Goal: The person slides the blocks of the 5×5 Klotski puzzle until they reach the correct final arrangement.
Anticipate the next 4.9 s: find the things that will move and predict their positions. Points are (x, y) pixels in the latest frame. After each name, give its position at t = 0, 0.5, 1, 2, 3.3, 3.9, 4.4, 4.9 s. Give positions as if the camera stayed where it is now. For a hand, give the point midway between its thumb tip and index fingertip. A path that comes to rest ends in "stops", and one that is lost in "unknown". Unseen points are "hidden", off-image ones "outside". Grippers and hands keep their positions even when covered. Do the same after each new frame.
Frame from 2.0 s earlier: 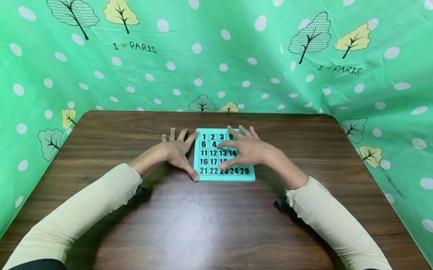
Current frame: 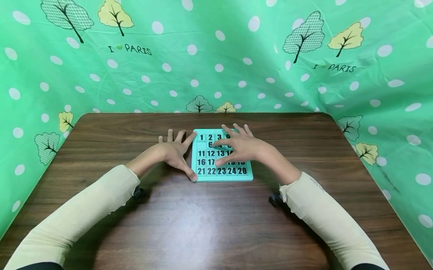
number 2 tile: (210, 137) (210, 137) (210, 137) (209, 137) (201, 137) stops
number 3 tile: (219, 137) hidden hidden hidden (219, 138) (210, 137) stops
right hand: (221, 156) (213, 149) (212, 153) (220, 150) (227, 150) (220, 150) (231, 157) (229, 150)

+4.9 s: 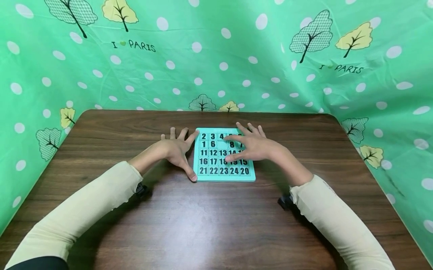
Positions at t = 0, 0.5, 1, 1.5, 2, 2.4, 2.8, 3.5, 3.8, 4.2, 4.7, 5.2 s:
number 4 tile: (221, 137) (222, 137) (222, 137) (222, 137) (222, 137) (222, 137) (222, 137) (223, 136) (227, 137) (231, 137) hidden hidden
number 8 tile: (232, 145) (232, 144) (222, 144) stops
right hand: (232, 149) (243, 156) (234, 156) (240, 148) (241, 152) (242, 157) (240, 154) (233, 149) (237, 148) (241, 148) (227, 149) (224, 148)

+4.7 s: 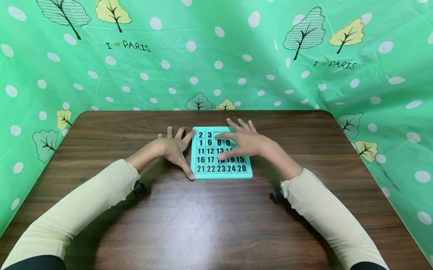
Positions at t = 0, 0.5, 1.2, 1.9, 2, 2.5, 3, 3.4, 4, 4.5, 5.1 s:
number 6 tile: (210, 143) (210, 143) (210, 143) (210, 143) (210, 143) (210, 143) (210, 143) (210, 143) (209, 142) (206, 142) (201, 142)
number 2 tile: (201, 135) (201, 135) (201, 135) (203, 135) (204, 135) (210, 135) stops
number 3 tile: (210, 135) (211, 135) (218, 135) hidden hidden hidden (218, 135) stops

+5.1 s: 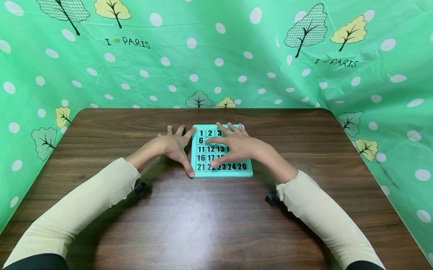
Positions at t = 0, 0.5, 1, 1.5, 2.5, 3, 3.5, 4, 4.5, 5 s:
number 8 tile: hidden (220, 140) (212, 141) stops
right hand: (215, 154) (232, 154) (225, 155) (231, 154) (241, 155) (233, 154) (241, 154) (249, 153) (241, 154) (246, 156)

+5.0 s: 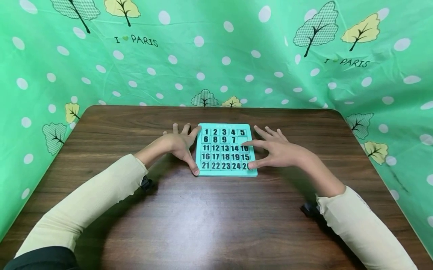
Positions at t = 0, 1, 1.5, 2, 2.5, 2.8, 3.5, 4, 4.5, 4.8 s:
number 10 tile: (244, 149) (243, 140) stops
number 14 tile: (235, 149) (235, 149) (239, 148) (244, 148) stops
number 13 tile: (225, 149) (225, 149) (225, 149) (225, 149) (225, 148) (225, 148) (234, 148) stops
number 12 tile: (215, 148) (215, 148) (215, 148) (215, 148) (215, 148) (215, 148) (215, 148) (216, 148) (225, 148) (225, 148)

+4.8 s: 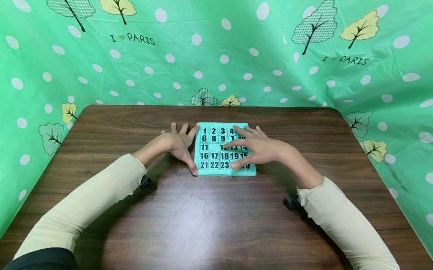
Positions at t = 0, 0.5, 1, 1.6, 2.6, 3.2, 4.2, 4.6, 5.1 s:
number 9 tile: (223, 139) (223, 139) (223, 139) hidden (213, 139) stops
number 7 tile: (232, 139) (232, 139) (232, 139) hidden (232, 139) (223, 139) stops
number 13 tile: (233, 148) (233, 148) (233, 148) (233, 148) (233, 148) (233, 148) (232, 140) stops

